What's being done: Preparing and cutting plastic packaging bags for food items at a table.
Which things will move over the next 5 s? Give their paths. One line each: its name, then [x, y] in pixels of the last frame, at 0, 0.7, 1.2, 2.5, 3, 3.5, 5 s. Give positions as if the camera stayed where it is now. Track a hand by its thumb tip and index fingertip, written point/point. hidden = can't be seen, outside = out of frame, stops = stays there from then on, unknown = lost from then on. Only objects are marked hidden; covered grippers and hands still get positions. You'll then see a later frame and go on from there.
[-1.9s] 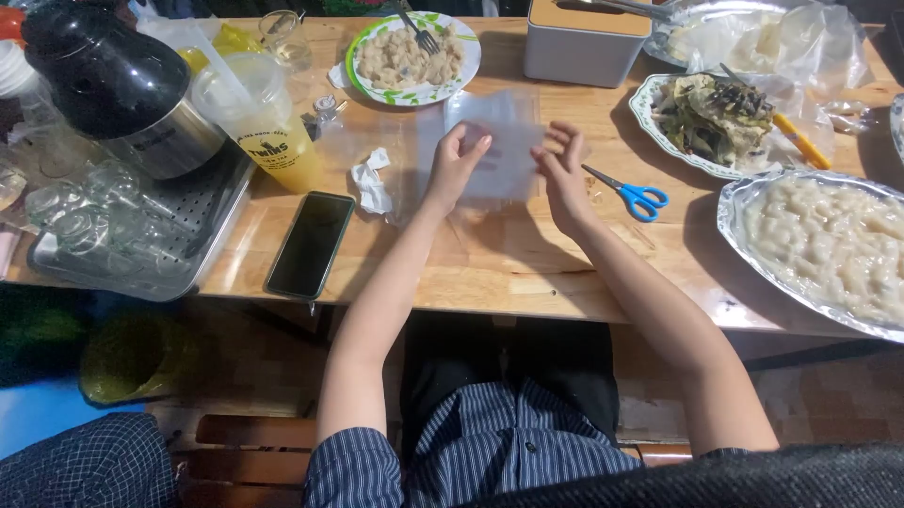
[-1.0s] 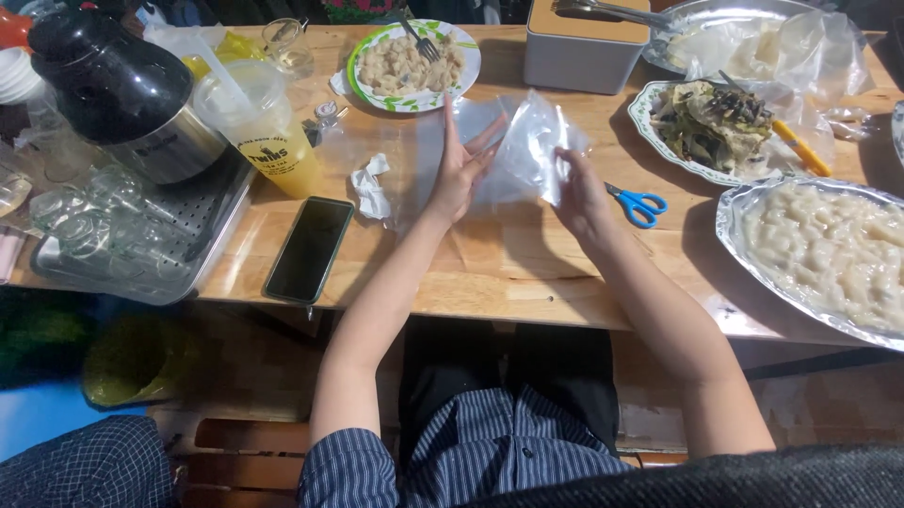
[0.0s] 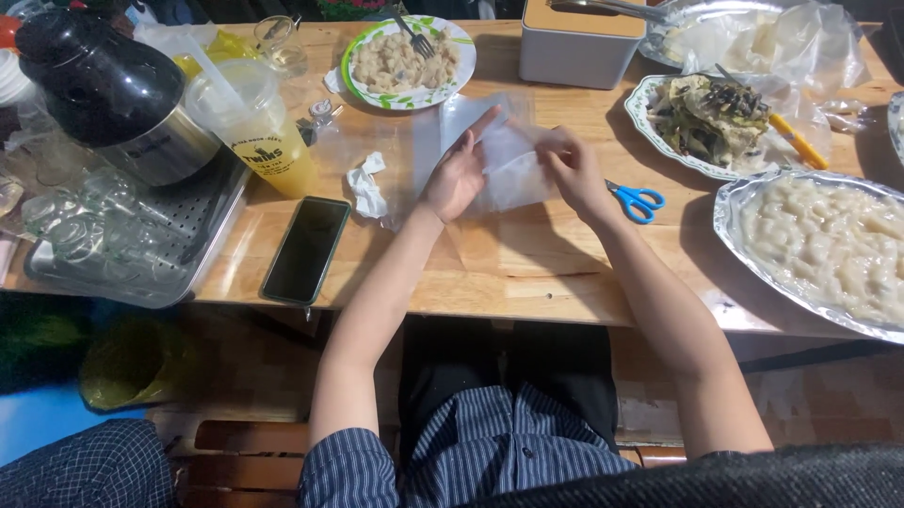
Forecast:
clear plastic bag: [511, 162] [505, 179] [505, 171] [507, 187] [513, 188] [514, 185] [517, 164]
left hand: [470, 130]/[495, 108] [468, 127]/[492, 103] [497, 153]/[504, 119] [524, 185]/[532, 161] [531, 178]/[542, 166] [531, 183]/[543, 166] [510, 166]/[511, 155]
right hand: [539, 151]/[533, 145] [523, 160]/[519, 158] [524, 156]/[528, 151] [521, 167]/[529, 139] [522, 165]/[520, 153] [519, 172]/[526, 141] [532, 158]/[540, 142]

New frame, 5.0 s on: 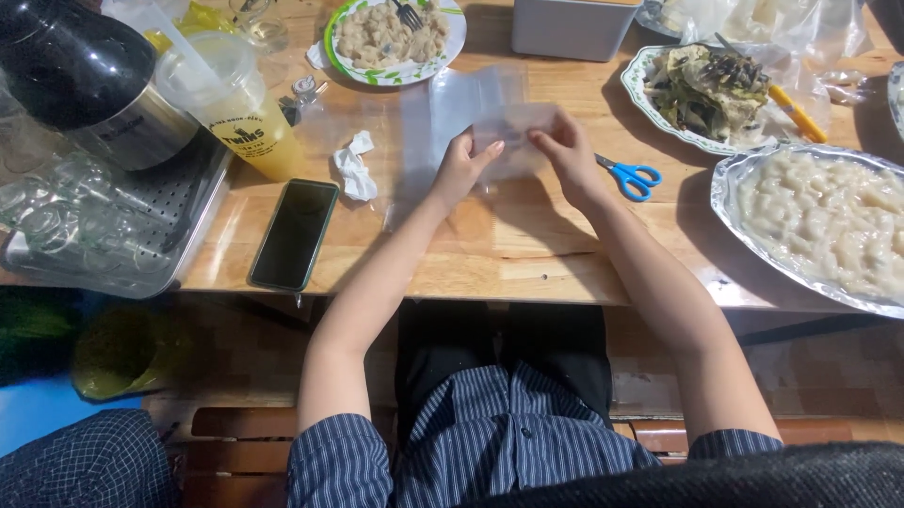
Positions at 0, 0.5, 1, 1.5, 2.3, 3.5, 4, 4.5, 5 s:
clear plastic bag: [511, 141] [540, 152] [544, 152] [533, 158] [516, 121] [529, 134] [538, 137] stops
left hand: [504, 144]/[505, 133] [519, 169]/[512, 133] [521, 158]/[512, 134] [507, 139]/[508, 127] [498, 131]/[500, 127] [521, 137]/[533, 137] [518, 141]/[521, 161] [521, 140]/[541, 149] [514, 139]/[522, 148]
right hand: [527, 135]/[535, 118] [556, 173]/[565, 142] [554, 153]/[570, 130] [547, 140]/[555, 128] [545, 133]/[549, 125] [564, 117]/[575, 119] [587, 104]/[585, 128] [597, 101]/[595, 118] [583, 113]/[591, 113]

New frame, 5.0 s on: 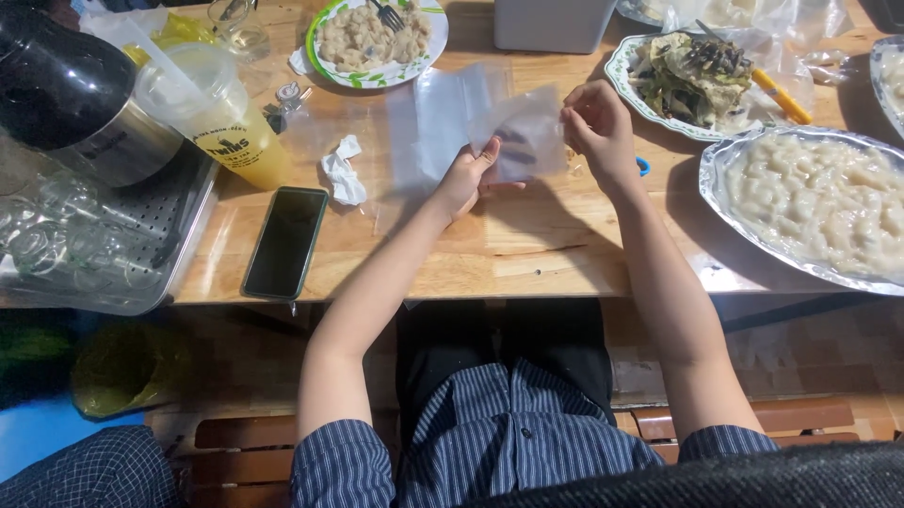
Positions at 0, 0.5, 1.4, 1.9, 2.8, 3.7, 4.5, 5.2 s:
left hand: [498, 138]/[505, 146] [501, 147]/[525, 143] [498, 135]/[521, 137] [486, 136]/[511, 125] [497, 137]/[519, 138] [502, 144]/[503, 140] [516, 148]/[525, 138] [506, 143]/[521, 129]
right hand: [563, 109]/[571, 108] [571, 103]/[576, 112] [564, 119]/[557, 122] [581, 102]/[591, 111] [573, 101]/[584, 111] [557, 106]/[584, 76] [550, 117]/[549, 109] [543, 124]/[544, 102]

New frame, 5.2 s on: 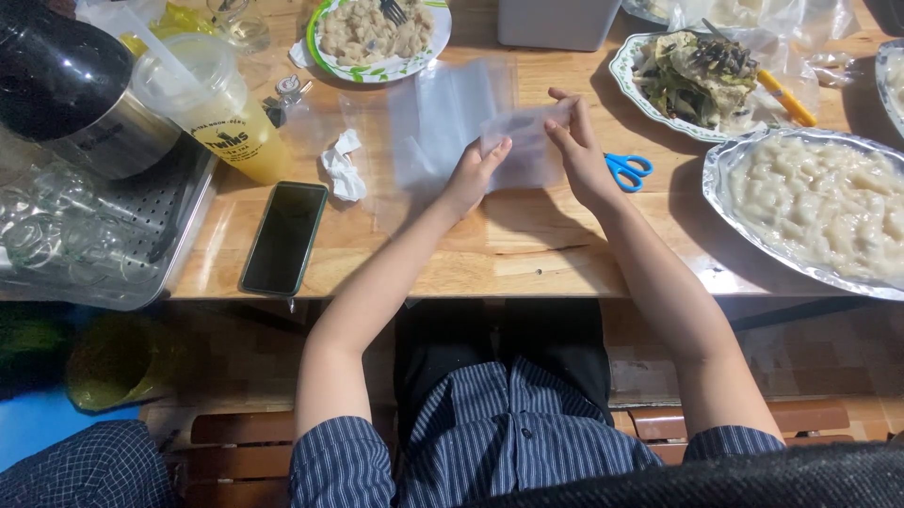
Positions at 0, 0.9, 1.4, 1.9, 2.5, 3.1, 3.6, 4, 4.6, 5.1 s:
clear plastic bag: [524, 145] [513, 153] [503, 148] [492, 140] [500, 143] [504, 149] [505, 139] [425, 86] [475, 103] [492, 116]
left hand: [510, 139]/[526, 125] [497, 139]/[495, 128] [492, 138]/[492, 126] [473, 126]/[470, 117] [486, 131]/[484, 98] [494, 131]/[478, 92] [496, 127]/[497, 132] [426, 86]/[421, 107] [479, 109]/[470, 104] [486, 125]/[487, 115]
right hand: [548, 120]/[549, 98] [551, 160]/[552, 152] [547, 166]/[540, 167] [534, 137]/[522, 136] [531, 137]/[528, 138] [531, 136]/[537, 129] [545, 123]/[545, 104] [588, 142]/[595, 130] [599, 99]/[598, 66] [541, 120]/[540, 102]

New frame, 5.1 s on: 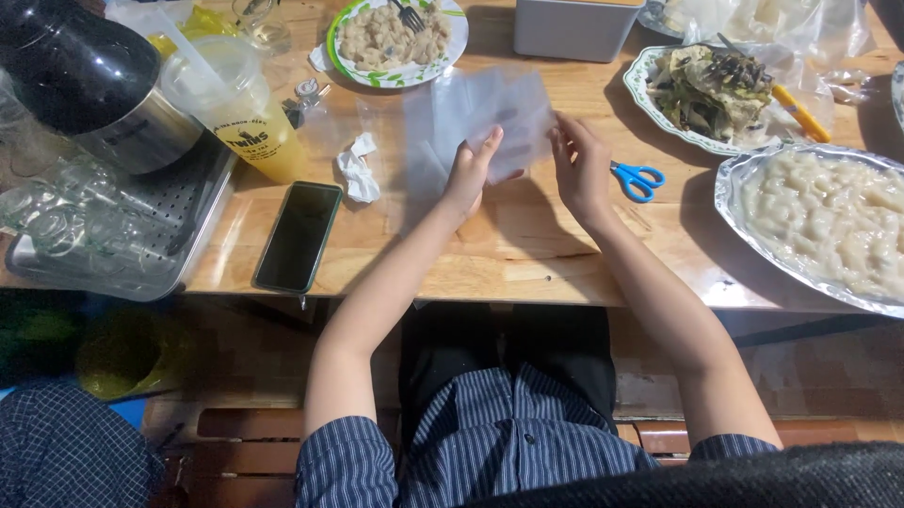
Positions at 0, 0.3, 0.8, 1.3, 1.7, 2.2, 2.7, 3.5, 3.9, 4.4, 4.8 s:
clear plastic bag: [506, 124] [508, 127] [516, 124] [519, 130] [519, 140] [513, 127] [474, 92] [447, 85] [438, 79] [454, 82] [453, 81]
blue-handled scissors: [626, 176] [626, 176] [626, 176] [626, 176] [626, 176] [626, 176] [620, 168] [614, 115] [526, 148] [535, 141] [533, 141]
left hand: [500, 133]/[500, 123] [510, 116]/[509, 119] [515, 125]/[518, 126] [505, 127]/[512, 128] [506, 133]/[511, 139] [497, 129]/[505, 129] [464, 110]/[474, 119] [439, 102]/[452, 98] [431, 98]/[445, 93] [445, 102]/[456, 108] [442, 100]/[451, 104]
right hand: [555, 129]/[554, 112] [556, 131]/[552, 115] [565, 131]/[562, 116] [562, 112]/[548, 110] [549, 151]/[532, 121] [588, 109]/[603, 85] [629, 189]/[643, 153] [618, 124]/[612, 117] [530, 159]/[529, 173] [536, 154]/[540, 166] [533, 157]/[548, 168]

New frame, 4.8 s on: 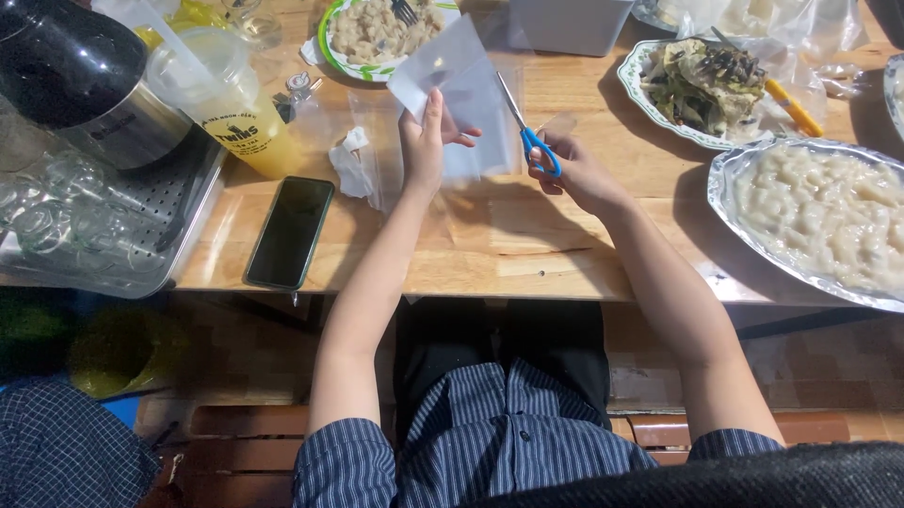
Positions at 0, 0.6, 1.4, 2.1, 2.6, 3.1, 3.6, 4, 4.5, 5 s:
clear plastic bag: [446, 73] [449, 78] [462, 83] [481, 183] [478, 187] stops
blue-handled scissors: [525, 131] [527, 131] [532, 128] [545, 221] [540, 223] [540, 223] [540, 223] [545, 220] [546, 218] [541, 210]
left hand: [436, 93]/[445, 97] [443, 94]/[453, 118] [456, 99]/[460, 126] [468, 191]/[474, 212] [467, 194]/[474, 210] [469, 195]/[473, 215] [471, 194]/[473, 215] [479, 197]/[478, 221] [481, 200]/[480, 223] [476, 192]/[481, 208]
right hand: [528, 150]/[543, 162] [530, 150]/[545, 161] [530, 149]/[548, 158] [539, 241]/[542, 243] [534, 241]/[539, 245] [531, 243]/[538, 247] [532, 241]/[539, 247] [535, 237]/[539, 242] [534, 238]/[539, 246] [532, 225]/[539, 240]

